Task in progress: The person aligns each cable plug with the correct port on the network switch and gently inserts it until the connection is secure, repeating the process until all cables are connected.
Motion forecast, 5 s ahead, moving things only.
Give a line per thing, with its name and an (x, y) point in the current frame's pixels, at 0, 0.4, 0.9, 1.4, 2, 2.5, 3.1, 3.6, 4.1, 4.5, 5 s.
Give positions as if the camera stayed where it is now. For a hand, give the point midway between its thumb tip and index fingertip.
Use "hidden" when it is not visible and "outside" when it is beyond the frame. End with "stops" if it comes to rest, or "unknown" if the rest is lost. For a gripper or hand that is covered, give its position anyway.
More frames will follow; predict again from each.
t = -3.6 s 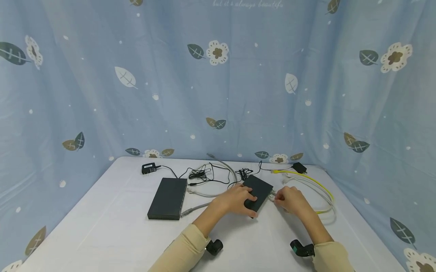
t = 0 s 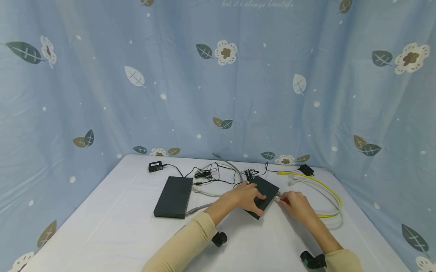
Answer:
yellow ethernet cable: (334, 193) (334, 193) (334, 193) (334, 193) (334, 193) (334, 193) (337, 194) (336, 194) (337, 197) (340, 202) (340, 205)
right hand: (279, 204) (279, 204) (279, 204) (279, 204) (283, 202) (297, 209) (304, 218) (304, 214) (301, 210) (297, 209) (289, 210)

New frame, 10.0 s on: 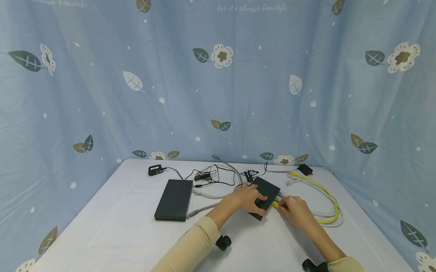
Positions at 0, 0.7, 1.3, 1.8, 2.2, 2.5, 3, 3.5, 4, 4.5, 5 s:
left hand: (267, 209) (267, 209) (268, 209) (267, 209) (267, 209) (267, 209) (268, 209) (268, 210) (268, 213) (268, 216) (267, 219)

